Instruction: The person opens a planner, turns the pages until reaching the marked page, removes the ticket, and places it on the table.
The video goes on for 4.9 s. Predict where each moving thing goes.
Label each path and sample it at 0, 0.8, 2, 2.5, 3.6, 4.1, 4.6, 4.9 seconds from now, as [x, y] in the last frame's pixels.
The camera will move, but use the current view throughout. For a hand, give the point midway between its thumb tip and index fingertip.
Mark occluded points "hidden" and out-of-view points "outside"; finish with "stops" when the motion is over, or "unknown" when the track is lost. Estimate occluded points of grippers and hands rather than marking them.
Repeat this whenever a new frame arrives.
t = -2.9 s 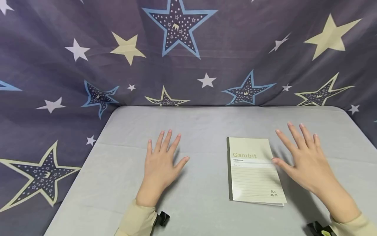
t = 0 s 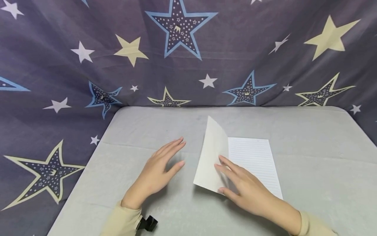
left hand: [182, 152] [189, 175] unknown
right hand: [213, 177] [221, 186] [264, 186] [262, 166] [214, 197] [215, 198] [247, 187] [264, 188]

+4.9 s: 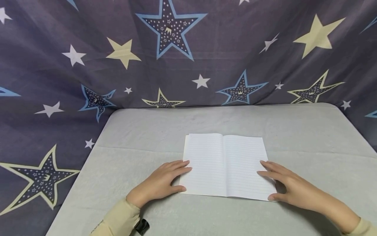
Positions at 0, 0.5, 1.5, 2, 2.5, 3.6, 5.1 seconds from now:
right hand: [258, 185] [256, 183] [228, 174] [215, 192] [216, 193] [258, 183] [216, 190]

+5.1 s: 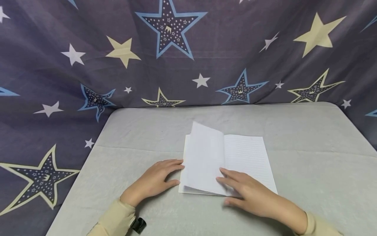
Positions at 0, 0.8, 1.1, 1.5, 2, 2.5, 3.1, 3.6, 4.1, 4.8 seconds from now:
left hand: [178, 173] [187, 173] [186, 174] unknown
right hand: [217, 189] [222, 190] [238, 184] [258, 185] [255, 183] [253, 164] [219, 185] [217, 195] [228, 186] [259, 185]

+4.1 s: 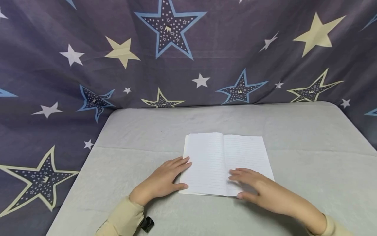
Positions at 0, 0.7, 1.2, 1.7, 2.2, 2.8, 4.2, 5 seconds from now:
right hand: [229, 186] [259, 185] [255, 180] [249, 163] [219, 183] [215, 198] [258, 184] [256, 168]

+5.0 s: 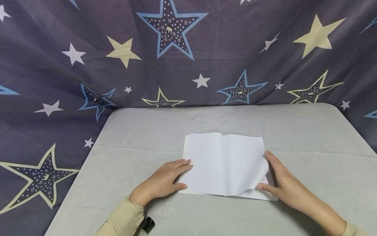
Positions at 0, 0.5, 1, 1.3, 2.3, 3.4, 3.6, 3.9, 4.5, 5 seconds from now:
right hand: [255, 168] [229, 171] [214, 195] [214, 197] [257, 183] [255, 167] [248, 165] [232, 170] [203, 184] [201, 190]

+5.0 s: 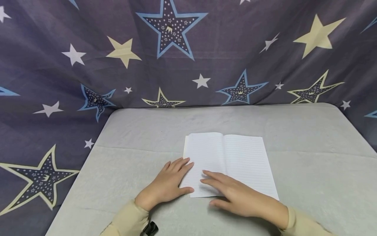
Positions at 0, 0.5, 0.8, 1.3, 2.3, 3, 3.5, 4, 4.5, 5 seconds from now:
right hand: [202, 191] [242, 182] [256, 187] [259, 186] [226, 174] [215, 193] [225, 192] [251, 184] [261, 185] [256, 172]

